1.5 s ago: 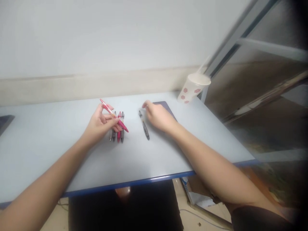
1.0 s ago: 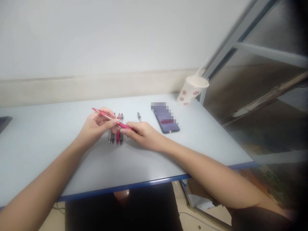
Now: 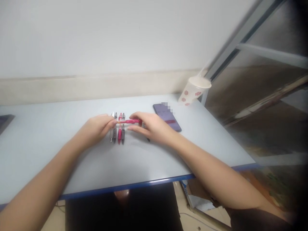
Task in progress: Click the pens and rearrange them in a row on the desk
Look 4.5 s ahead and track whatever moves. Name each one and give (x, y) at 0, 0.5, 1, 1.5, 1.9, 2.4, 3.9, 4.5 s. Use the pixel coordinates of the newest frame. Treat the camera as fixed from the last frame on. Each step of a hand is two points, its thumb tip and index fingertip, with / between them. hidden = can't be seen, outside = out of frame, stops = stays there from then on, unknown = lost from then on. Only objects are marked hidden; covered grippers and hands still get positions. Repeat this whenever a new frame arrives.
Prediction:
red click pen: (121, 122) (122, 123) (126, 115) (129, 111) (131, 109) (130, 110) (121, 120) (120, 122)
left hand: (116, 121)/(109, 130) (116, 122)/(109, 130) (116, 120)/(116, 126) stops
right hand: (130, 124)/(132, 125) (129, 126)/(134, 126) (134, 113)/(139, 110) (142, 102)/(145, 100) (146, 98)/(149, 97) (146, 98)/(149, 97) (130, 116)/(136, 121) (129, 121)/(135, 126)

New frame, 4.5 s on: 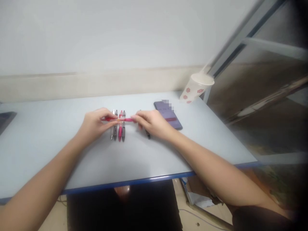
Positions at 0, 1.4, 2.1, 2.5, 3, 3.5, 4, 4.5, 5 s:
red click pen: (120, 119) (134, 133) (143, 120) (145, 118) (139, 123) (141, 124) (143, 124) (147, 117) (142, 125)
black click pen: (124, 127) (124, 127) (123, 126) (124, 124) (123, 123) (124, 124) (124, 126) (124, 123) (122, 120)
left hand: (120, 120)/(116, 121) (130, 123)/(129, 124) (130, 126)/(120, 126) (127, 125)/(121, 127) (125, 124)/(120, 128) (125, 124)/(120, 129) (125, 125)/(119, 130) (124, 123)/(119, 129) (123, 119)/(119, 126)
right hand: (130, 118)/(135, 124) (123, 129)/(121, 114) (134, 112)/(137, 102) (136, 109)/(140, 102) (129, 116)/(134, 108) (132, 115)/(135, 108) (132, 114)/(136, 110) (139, 104)/(142, 100) (133, 113)/(136, 110)

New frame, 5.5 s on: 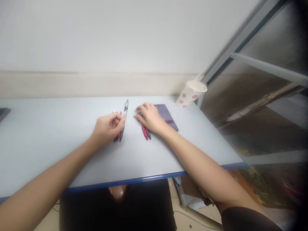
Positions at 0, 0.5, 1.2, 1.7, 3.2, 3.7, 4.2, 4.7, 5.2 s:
black click pen: (124, 121) (121, 118) (121, 118) (119, 118) (124, 118) (125, 115) (133, 111) stops
left hand: (125, 120)/(121, 127) (123, 120)/(119, 123) (124, 121)/(119, 123) (123, 119)/(118, 120) (118, 117)/(112, 126) (116, 116)/(111, 125) (123, 120)/(121, 129) (123, 120)/(121, 125) (124, 121)/(122, 125)
right hand: (136, 115)/(136, 112) (143, 115)/(139, 113) (134, 117)/(132, 113) (134, 116)/(134, 113) (133, 119)/(136, 119) (135, 112)/(140, 114) (146, 100)/(148, 92) (152, 95)/(155, 90) (148, 99)/(151, 94)

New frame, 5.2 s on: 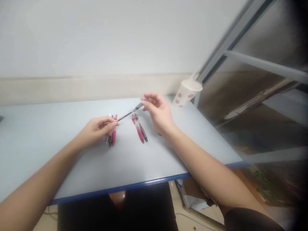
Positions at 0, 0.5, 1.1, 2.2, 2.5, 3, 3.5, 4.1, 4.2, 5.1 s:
black click pen: (130, 113) (131, 112) (132, 111) (132, 113) (132, 113) (132, 113) (131, 112) (120, 118) (120, 119) (116, 118)
left hand: (118, 125)/(117, 129) (118, 124)/(117, 128) (118, 124)/(117, 128) (118, 125)/(118, 128) (118, 124)/(118, 128) (118, 124)/(118, 128) (117, 123)/(118, 129) (115, 120)/(115, 126) (115, 120)/(114, 126) (113, 119)/(108, 117)
right hand: (142, 101)/(145, 96) (145, 99)/(148, 94) (147, 98)/(150, 92) (146, 99)/(149, 94) (146, 99)/(149, 94) (147, 99)/(149, 95) (146, 100)/(148, 96) (130, 113)/(133, 113) (130, 113)/(132, 114) (130, 111)/(135, 116)

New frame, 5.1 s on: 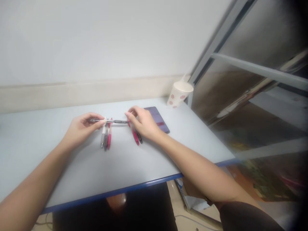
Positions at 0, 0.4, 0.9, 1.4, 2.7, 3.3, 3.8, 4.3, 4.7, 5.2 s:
black click pen: (110, 121) (111, 123) (111, 124) (114, 124) (109, 125) (120, 138) (120, 131) (128, 124) (133, 125) (131, 129)
left hand: (107, 123)/(103, 120) (107, 124)/(100, 122) (110, 126)/(101, 126) (109, 128)/(111, 126) (103, 120)/(106, 121) (114, 128)/(118, 131) (113, 126)/(115, 118) (114, 127)/(105, 132) (115, 130)/(106, 132) (112, 130)/(107, 133)
right hand: (124, 114)/(129, 118) (122, 120)/(126, 128) (121, 124)/(123, 126) (120, 125)/(123, 125) (114, 127)/(118, 135) (113, 133)/(116, 120) (118, 128)/(118, 111) (127, 122)/(123, 108) (130, 121)/(126, 109) (129, 126)/(124, 115)

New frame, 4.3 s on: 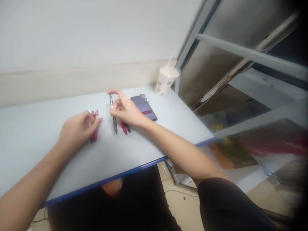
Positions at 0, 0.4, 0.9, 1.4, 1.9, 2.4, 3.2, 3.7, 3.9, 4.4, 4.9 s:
black click pen: (114, 115) (120, 115) (118, 120) (121, 114) (121, 119) (115, 123) (116, 123) (114, 126) stops
red click pen: (96, 127) (95, 125) (93, 124) (77, 116) (70, 112) (74, 120) (71, 123) (79, 116) (85, 110) (90, 114) (91, 114)
left hand: (99, 119)/(90, 125) (101, 122)/(90, 125) (98, 122)/(93, 126) (88, 114)/(83, 119) (86, 108)/(78, 101) (90, 114)/(86, 100) (86, 108)/(85, 103) (87, 108)/(79, 103) (86, 109)/(85, 111) (84, 113)/(88, 122) (87, 115)/(92, 118)
right hand: (111, 112)/(106, 97) (115, 111)/(109, 98) (115, 116)/(108, 105) (113, 108)/(112, 97) (113, 113)/(109, 104) (107, 115)/(107, 108) (111, 117)/(110, 111) (92, 125)/(111, 126) (98, 109)/(117, 121) (103, 116)/(103, 116) (104, 115)/(107, 117)

